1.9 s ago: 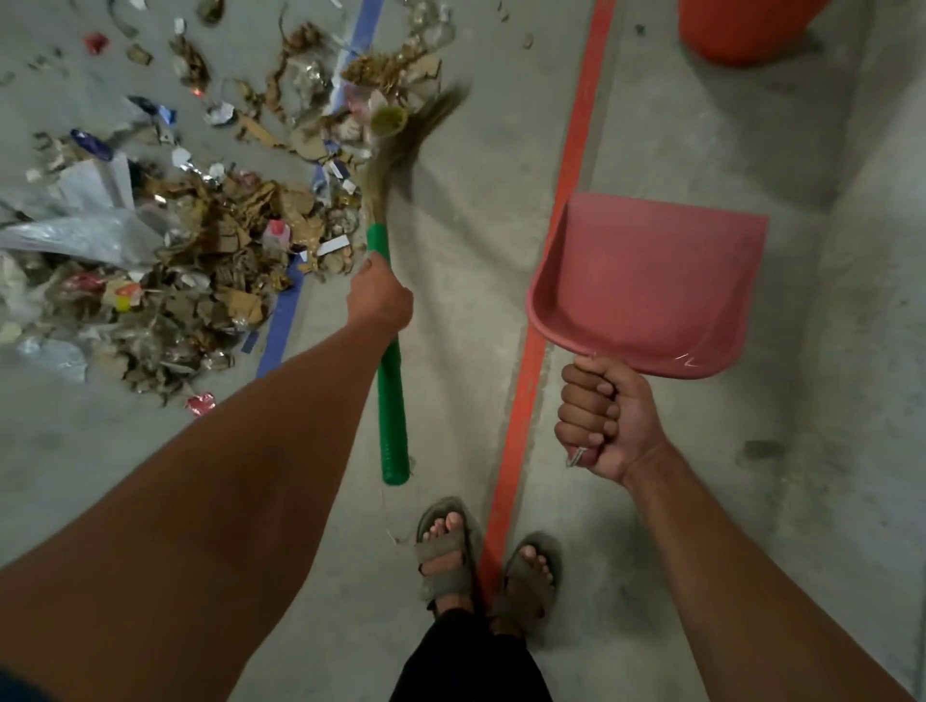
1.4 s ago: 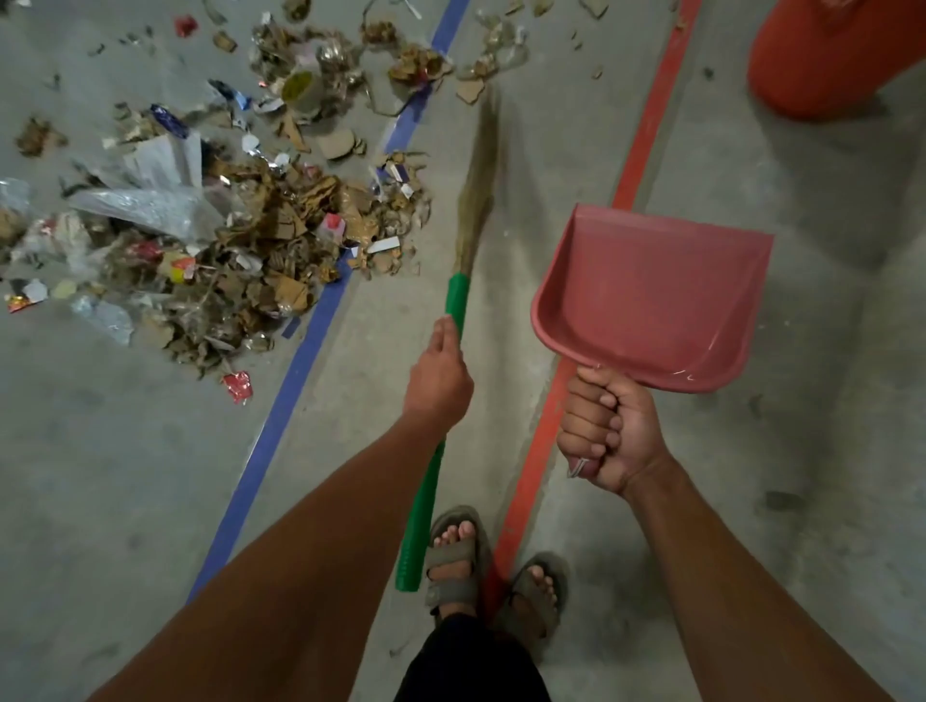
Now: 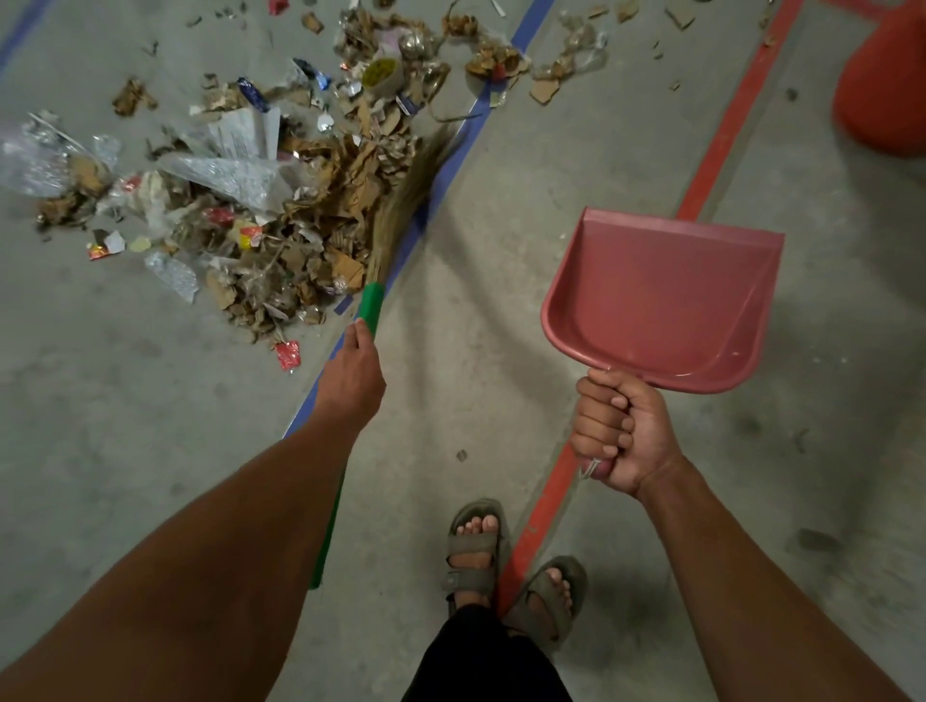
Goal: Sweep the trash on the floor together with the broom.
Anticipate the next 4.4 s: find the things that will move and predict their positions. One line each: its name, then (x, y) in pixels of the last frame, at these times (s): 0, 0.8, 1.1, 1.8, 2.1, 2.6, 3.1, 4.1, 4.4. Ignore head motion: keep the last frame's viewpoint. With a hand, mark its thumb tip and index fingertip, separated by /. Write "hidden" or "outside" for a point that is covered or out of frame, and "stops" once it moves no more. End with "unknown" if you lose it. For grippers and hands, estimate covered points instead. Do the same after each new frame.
grass broom with green handle: (370, 304) (615, 234) (591, 179) (770, 174) (647, 146) (679, 174) (540, 183) (297, 322) (187, 435)
pink plastic dustpan: (663, 305) (794, 226) (867, 185) outside outside (906, 140) (846, 157) (463, 236) (336, 271)
pile of cardboard and plastic scraps: (268, 203) (282, 202) (282, 202) (282, 202) (282, 202) (282, 202) (396, 133) (274, 161) (274, 161)
left hand: (365, 363)/(355, 323) (584, 280)/(597, 239) (591, 223)/(577, 188) (741, 211)/(745, 191) (659, 186)/(633, 164) (660, 224)/(662, 185) (545, 254)/(527, 205) (314, 392)/(277, 343) (228, 482)/(185, 466)
right hand: (585, 377)/(618, 403) (700, 299)/(738, 320) (771, 259)/(815, 273) (870, 228)/(902, 249) (855, 241)/(896, 258) (813, 209)/(848, 228) (761, 238)/(804, 253) (432, 348)/(473, 360) (337, 387)/(376, 388)

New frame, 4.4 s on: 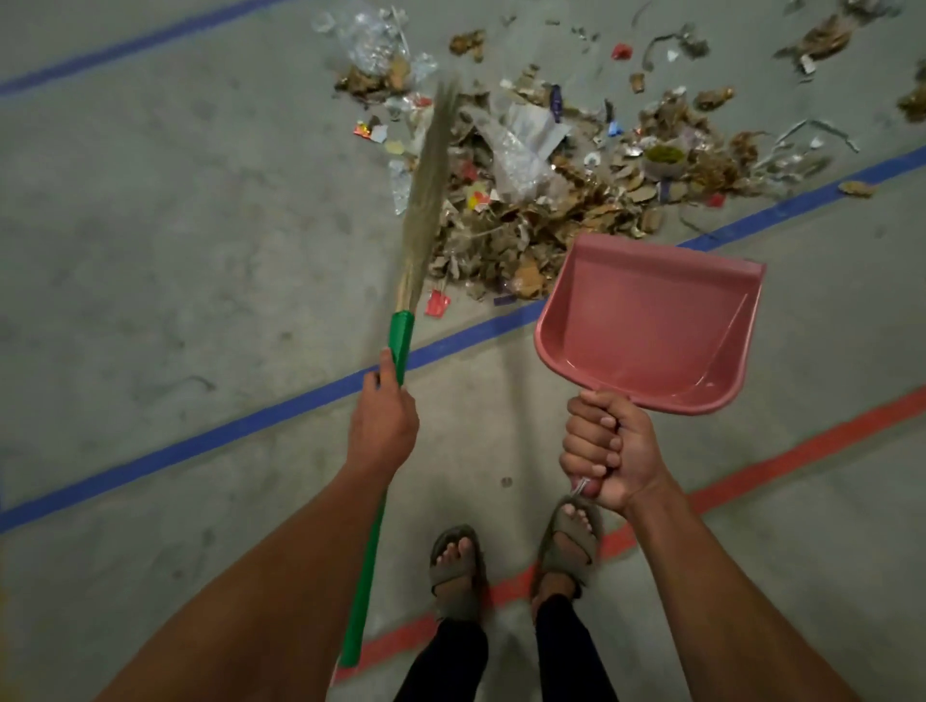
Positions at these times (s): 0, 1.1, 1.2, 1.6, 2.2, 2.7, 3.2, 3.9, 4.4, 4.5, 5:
grass broom with green handle: (399, 333) (351, 302) (321, 290) (299, 232) (381, 147) (300, 111) (368, 144) (284, 95) (369, 103) (368, 89) (270, 12)
pink plastic dustpan: (650, 327) (505, 241) (488, 227) (459, 145) (462, 81) (435, 15) (415, 18) outside (399, 3) outside outside
pile of cardboard and plastic scraps: (535, 181) (535, 181) (535, 181) (535, 181) (534, 102) (593, 148) (593, 148) (593, 148) (596, 146) (594, 142) (618, 239)
left hand: (401, 387)/(379, 351) (354, 357)/(334, 320) (334, 334)/(309, 307) (317, 252)/(298, 249) (365, 179)/(370, 151) (299, 159)/(282, 125) (355, 180)/(354, 155) (281, 133)/(270, 106) (349, 140)/(359, 111) (341, 123)/(361, 90) (262, 54)/(253, 15)
right hand: (574, 398)/(606, 422) (456, 326)/(486, 341) (442, 313)/(472, 326) (423, 225)/(448, 231) (430, 151)/(454, 155) (398, 88)/(422, 95) (374, 78)/(394, 88) (353, 38)/(370, 44) (361, 66)/(374, 68) (360, 57)/(370, 58) outside

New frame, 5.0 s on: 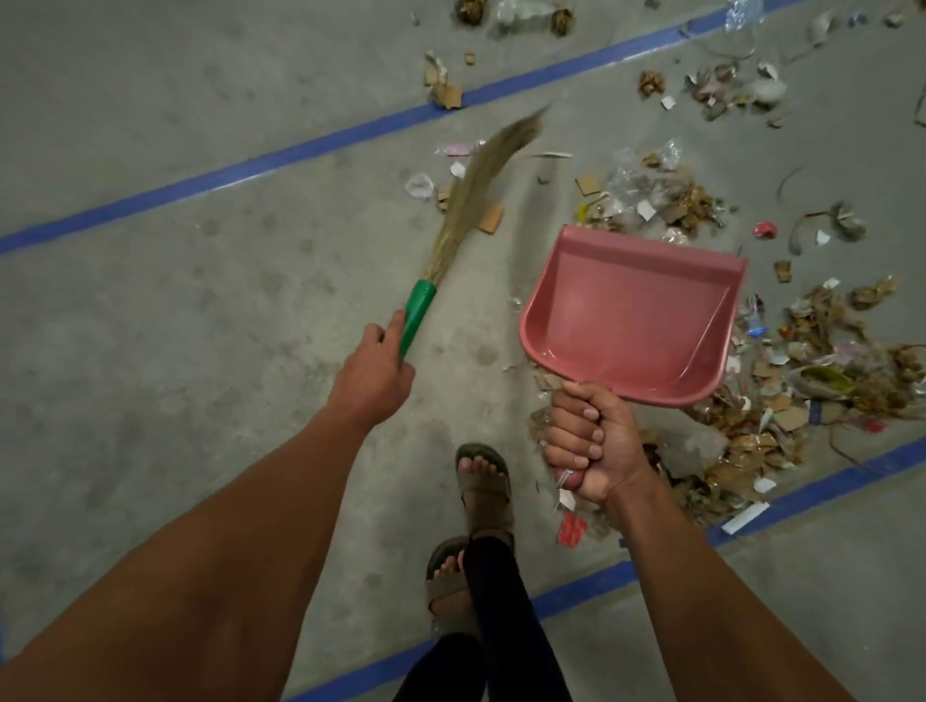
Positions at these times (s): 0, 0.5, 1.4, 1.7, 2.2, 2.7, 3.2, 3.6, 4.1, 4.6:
grass broom with green handle: (418, 304) (437, 285) (436, 231) (503, 256) (419, 314) (425, 199) (314, 107) (429, 115) (404, 14) outside
pink plastic dustpan: (632, 318) (637, 242) (647, 204) (643, 225) (639, 231) (580, 191) (524, 66) (559, 46) outside outside
left hand: (407, 361)/(396, 307) (433, 315)/(420, 286) (433, 268)/(420, 232) (475, 284)/(489, 250) (396, 341)/(405, 307) (403, 236)/(409, 195) (327, 127)/(308, 125) (417, 136)/(416, 114) (384, 45)/(384, 15) outside
right hand: (559, 389)/(591, 415) (574, 309)/(606, 329) (577, 272)/(608, 288) (571, 288)/(599, 306) (554, 285)/(577, 309) (498, 253)/(521, 277) (453, 129)/(482, 162) (496, 108)/(517, 120) (485, 38)/(503, 44) outside

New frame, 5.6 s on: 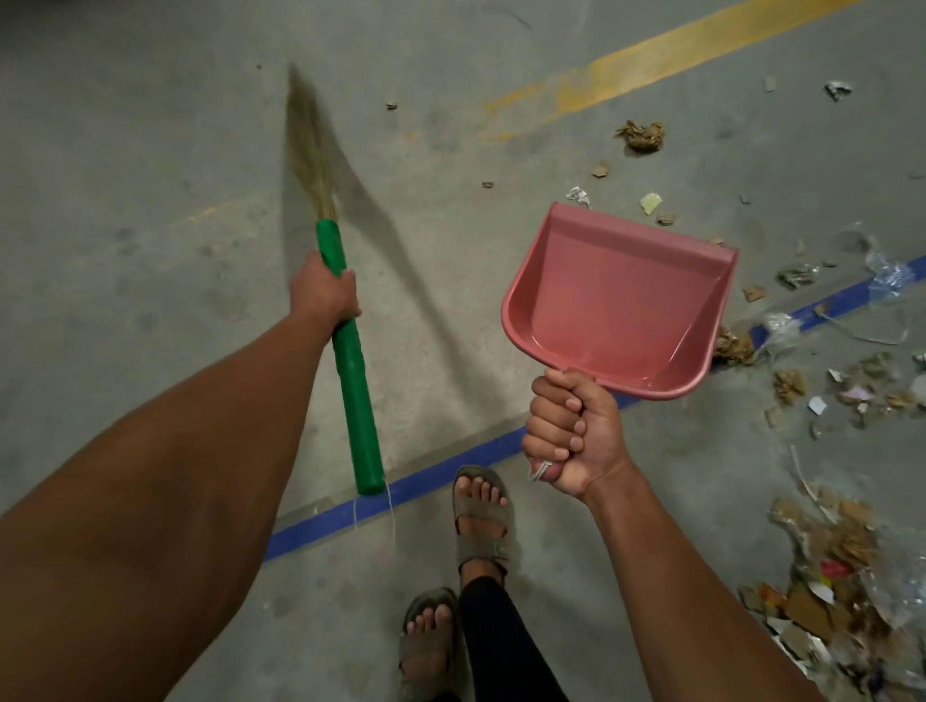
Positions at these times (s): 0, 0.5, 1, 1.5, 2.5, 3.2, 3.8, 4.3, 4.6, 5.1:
grass broom with green handle: (331, 249) (493, 284) (440, 119) (528, 157) (474, 98) (549, 184) (699, 338) (683, 440) (793, 535) (718, 418)
pink plastic dustpan: (621, 304) (652, 256) (708, 180) (699, 167) (642, 53) (819, 210) outside outside outside outside
pile of cardboard and plastic scraps: (846, 601) (846, 601) (846, 601) (846, 601) (846, 601) (846, 601) (846, 601) (846, 601) outside outside
left hand: (350, 273)/(331, 267) (459, 314)/(471, 279) (436, 163)/(420, 132) (495, 181)/(507, 154) (451, 128)/(454, 104) (526, 214)/(532, 182) (635, 366)/(674, 324) (648, 464)/(664, 423) (721, 527)/(778, 509) (680, 445)/(702, 402)
right hand: (539, 379)/(571, 407) (573, 323)/(603, 349) (616, 250)/(644, 276) (607, 212)/(626, 241) (560, 114)/(582, 136) (702, 244)/(720, 271) (874, 467)/(879, 512) outside outside outside

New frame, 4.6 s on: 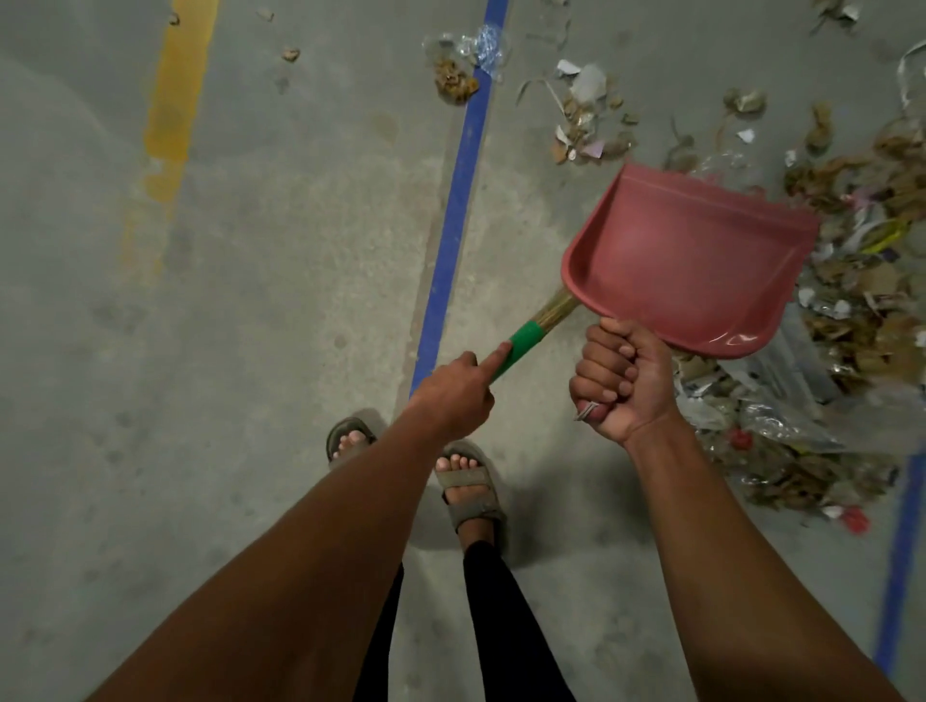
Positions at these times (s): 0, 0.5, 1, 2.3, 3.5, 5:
grass broom with green handle: (524, 340) (425, 320) (525, 298) (353, 224) (186, 133) (339, 112)
pink plastic dustpan: (689, 263) (725, 252) (755, 247) (636, 202) outside (443, 43)
pile of cardboard and plastic scraps: (810, 347) (764, 201) stops
left hand: (487, 385)/(503, 335) (421, 366)/(409, 321) (492, 342)/(505, 292) (358, 269)/(335, 232) (200, 143)/(191, 154) (332, 148)/(324, 115)
right hand: (595, 328)/(625, 353) (618, 311)/(648, 338) (644, 300)/(673, 330) (538, 268)/(560, 296) (311, 85)/(340, 97) (380, 123)/(410, 145)

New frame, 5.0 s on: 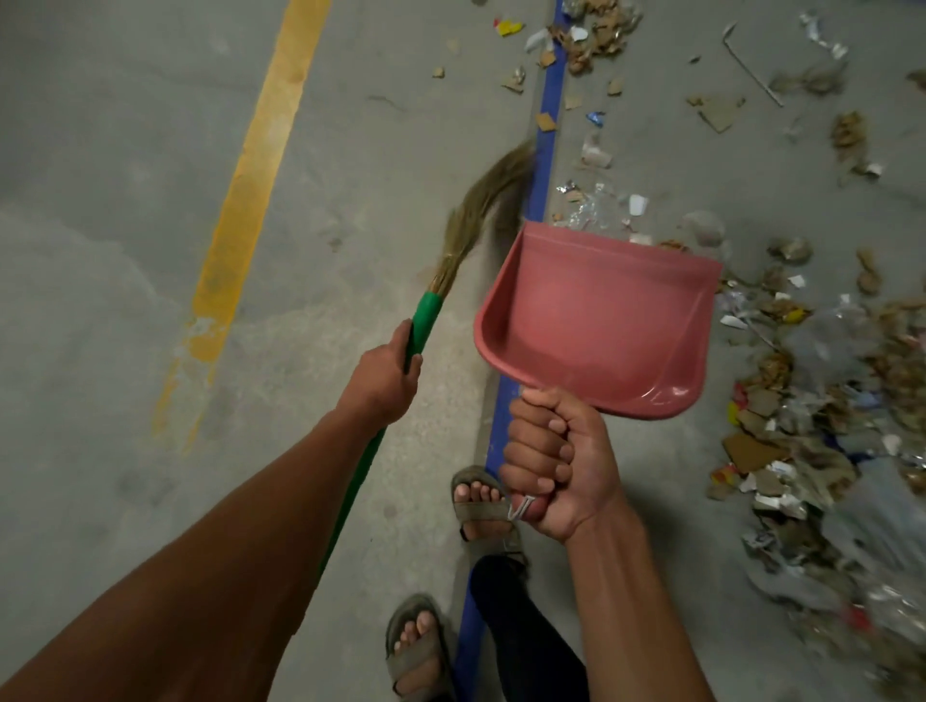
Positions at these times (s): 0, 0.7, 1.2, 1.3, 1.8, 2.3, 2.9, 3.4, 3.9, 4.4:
grass broom with green handle: (424, 316) (545, 360) (495, 328) (523, 348) (670, 359) (560, 386) (646, 367) (628, 333) (617, 284) (627, 319)
pink plastic dustpan: (599, 323) (736, 320) (853, 318) (867, 331) outside outside outside outside (865, 301) (808, 298)
left hand: (417, 353)/(407, 317) (526, 389)/(527, 358) (495, 359)/(482, 331) (517, 376)/(507, 348) (634, 391)/(649, 351) (549, 428)/(548, 384) (603, 407)/(631, 360) (610, 366)/(615, 334) (590, 328)/(595, 287) (611, 335)/(626, 305)
right hand: (522, 397)/(560, 425) (657, 386)/(696, 414) (752, 377)/(792, 406) (767, 379)/(805, 410) (821, 395)/(857, 431) (844, 441)/(875, 480) (868, 495)/(901, 539) (854, 433)/(885, 472) (769, 353)/(802, 382) (736, 349)/(769, 374)

